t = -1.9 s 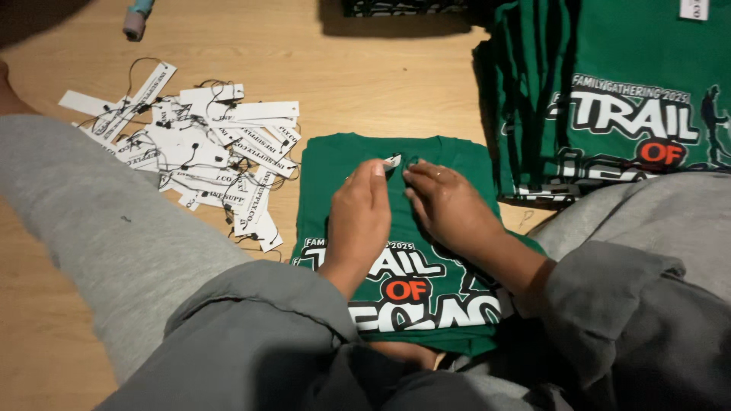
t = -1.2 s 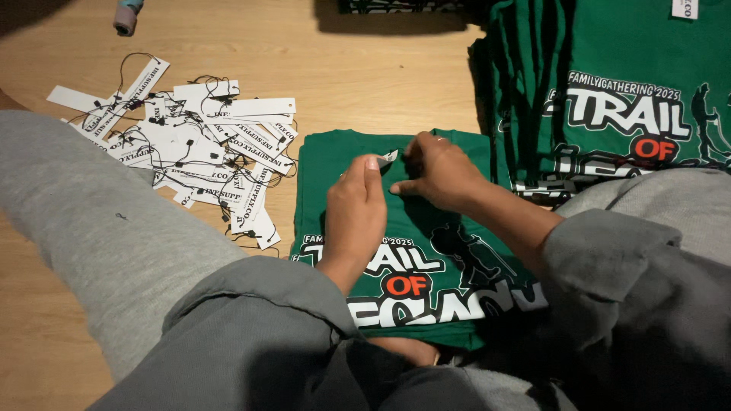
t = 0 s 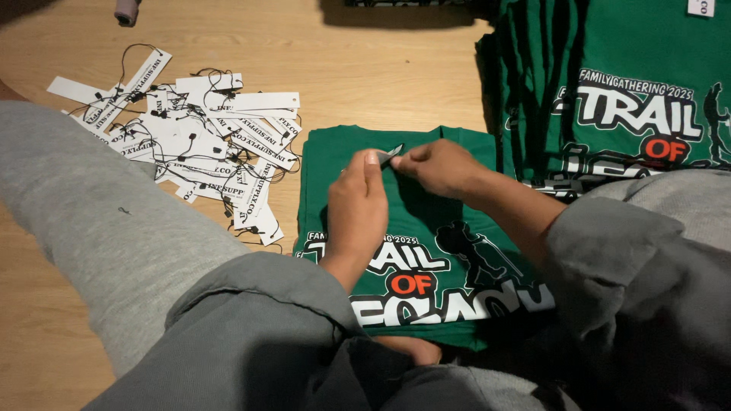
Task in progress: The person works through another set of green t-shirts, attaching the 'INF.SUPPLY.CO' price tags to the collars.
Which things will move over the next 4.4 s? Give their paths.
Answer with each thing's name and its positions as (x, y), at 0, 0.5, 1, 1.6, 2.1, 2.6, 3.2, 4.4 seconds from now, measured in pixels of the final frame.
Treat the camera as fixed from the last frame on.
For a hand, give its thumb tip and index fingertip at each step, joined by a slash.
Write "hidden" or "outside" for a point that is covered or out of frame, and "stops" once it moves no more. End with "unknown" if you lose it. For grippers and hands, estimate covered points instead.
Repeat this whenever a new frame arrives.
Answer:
white INF.SUPPLY.CO tag: (386, 156) (368, 153) (393, 157) (392, 157) (392, 157) (391, 160) (394, 170) (401, 178)
left hand: (369, 158)/(384, 157) (350, 154)/(359, 149) (385, 160)/(397, 155) (384, 160)/(393, 159) (385, 160)/(391, 158) (383, 168)/(391, 162) (373, 191)/(398, 175) (406, 201)/(400, 165)
right hand: (393, 164)/(395, 169) (398, 160)/(403, 168) (390, 181)/(405, 184) (395, 183)/(412, 179) (399, 181)/(411, 179) (406, 178)/(415, 174) (405, 178)/(412, 161) (431, 190)/(423, 165)

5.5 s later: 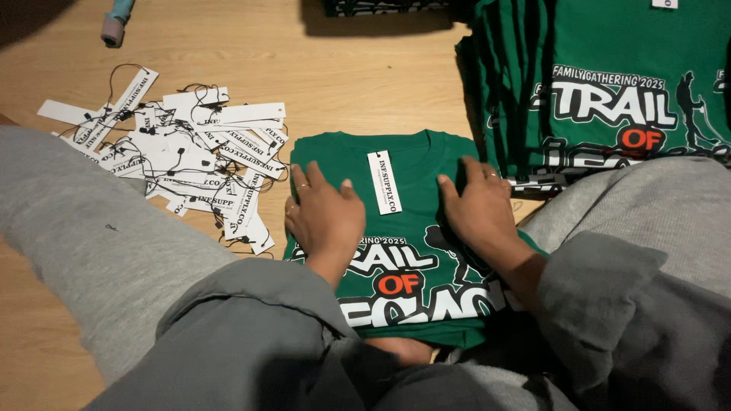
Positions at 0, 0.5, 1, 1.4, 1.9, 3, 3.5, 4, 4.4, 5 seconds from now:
green printed t-shirt: (392, 232) (392, 232) (391, 233) (391, 231) (390, 227) (392, 231) (387, 220) (381, 201) (386, 197) (499, 82)
white INF.SUPPLY.CO tag: (384, 182) (384, 182) (384, 182) (384, 182) (384, 181) (392, 177) (378, 164) (371, 145) (371, 142) outside
left hand: (345, 189)/(312, 167) (320, 189)/(297, 167) (314, 191)/(289, 171) (317, 179)/(298, 177) (315, 165)/(298, 159) (334, 181)/(295, 190) (302, 173)/(299, 174) (314, 177)/(294, 158) (313, 182)/(329, 151) (403, 56)/outside
right hand: (442, 178)/(464, 160) (447, 189)/(431, 152) (455, 182)/(485, 153) (454, 181)/(483, 165) (459, 171)/(474, 139) (466, 165)/(480, 175) (449, 174)/(477, 178) (443, 175)/(475, 131) (466, 175)/(439, 141) (626, 64)/outside

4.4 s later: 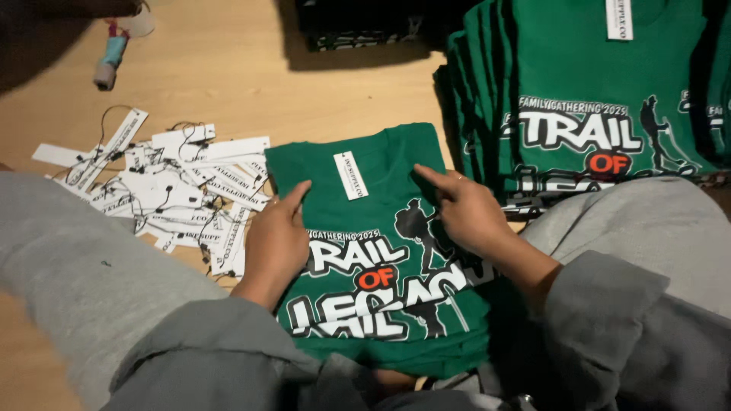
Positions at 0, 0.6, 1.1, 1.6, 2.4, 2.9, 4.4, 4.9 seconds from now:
green printed t-shirt: (369, 225) (449, 126) (604, 34) (572, 95) (604, 79) stops
white INF.SUPPLY.CO tag: (351, 175) (476, 15) outside outside (623, 8) (623, 8) hidden hidden
green printed t-shirt: (383, 325) (383, 325) (383, 325) (383, 325) (372, 256) (382, 301) (378, 291) (378, 291)
left hand: (296, 214)/(312, 182) (372, 98)/(398, 40) outside (539, 94)/(522, 31) (341, 229)/(284, 240) (348, 276)/(284, 254) (379, 256)/(372, 229) (373, 248)/(371, 230)
right hand: (446, 200)/(418, 169) (584, 96)/(556, 39) outside (675, 117)/(672, 90) (409, 230)/(447, 198) (448, 281)/(449, 220) (394, 265)/(375, 237) (390, 266)/(374, 233)

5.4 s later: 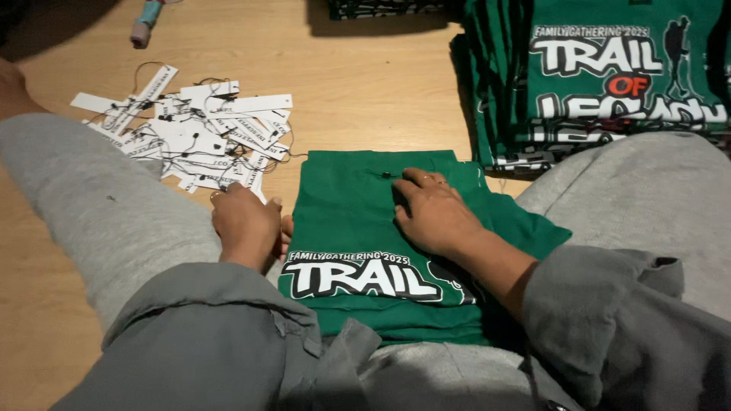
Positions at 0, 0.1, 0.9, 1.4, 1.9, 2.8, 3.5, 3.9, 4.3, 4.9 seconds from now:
white INF.SUPPLY.CO tag: (257, 194) (252, 184) (257, 188) (253, 161) (365, 188) (321, 192) (339, 186) (317, 175) (298, 190) (297, 189)
left hand: (275, 202)/(242, 198) (278, 212)/(251, 208) (267, 213)/(249, 205) (240, 148)/(238, 151) (377, 174)/(373, 171) (312, 150)/(307, 187) (314, 193)/(314, 187) (295, 185)/(296, 179) (268, 186)/(253, 166) (412, 179)/(403, 171)
right hand: (400, 210)/(395, 186) (399, 209)/(395, 186) (398, 208)/(394, 186) (398, 208)/(395, 186) (397, 193)/(393, 172) (415, 165)/(412, 169) (434, 161)/(431, 168) (420, 168)/(421, 170) (420, 171)/(420, 172) (403, 179)/(405, 189)

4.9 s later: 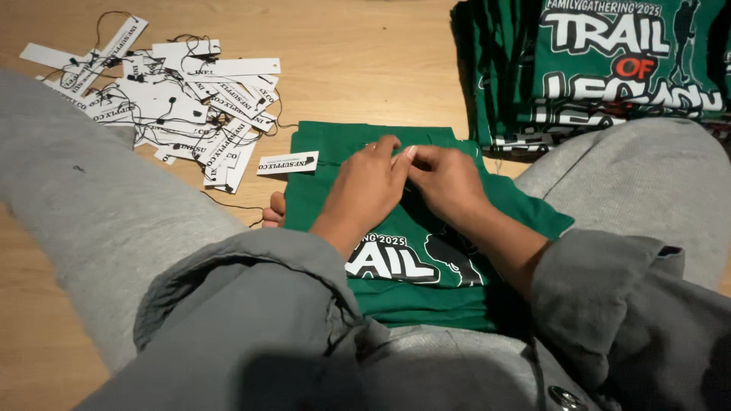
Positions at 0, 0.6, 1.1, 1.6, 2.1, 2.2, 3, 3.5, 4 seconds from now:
left hand: (409, 157)/(399, 147) (397, 164)/(396, 161) (380, 159)/(379, 157) (373, 162)/(368, 164) (370, 158)/(366, 160) (370, 155)/(369, 154) (376, 159)/(373, 157) (374, 166)/(372, 167) (373, 167)/(370, 168)
right hand: (399, 157)/(401, 167) (405, 161)/(403, 160) (399, 170)/(399, 146) (387, 155)/(385, 148) (388, 149)/(387, 144) (386, 143)/(390, 139) (387, 169)/(389, 161) stops

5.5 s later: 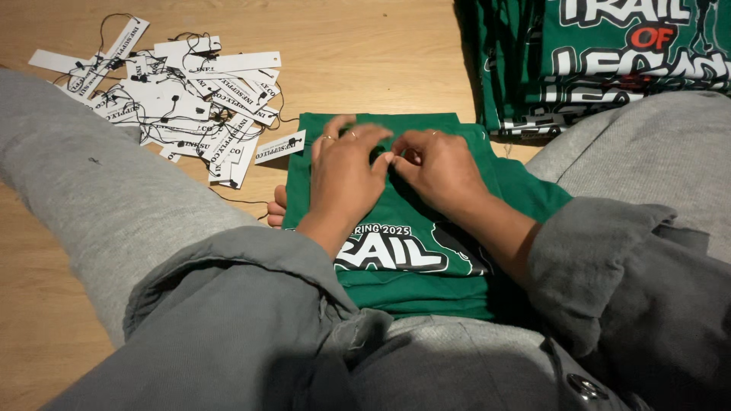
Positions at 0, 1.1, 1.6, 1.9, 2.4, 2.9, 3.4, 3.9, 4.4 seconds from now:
left hand: (386, 157)/(390, 138) (386, 166)/(389, 167) (385, 159)/(386, 162) (382, 159)/(385, 162) (386, 161)/(389, 161) (384, 163)/(384, 163) (388, 159)/(387, 159) stops

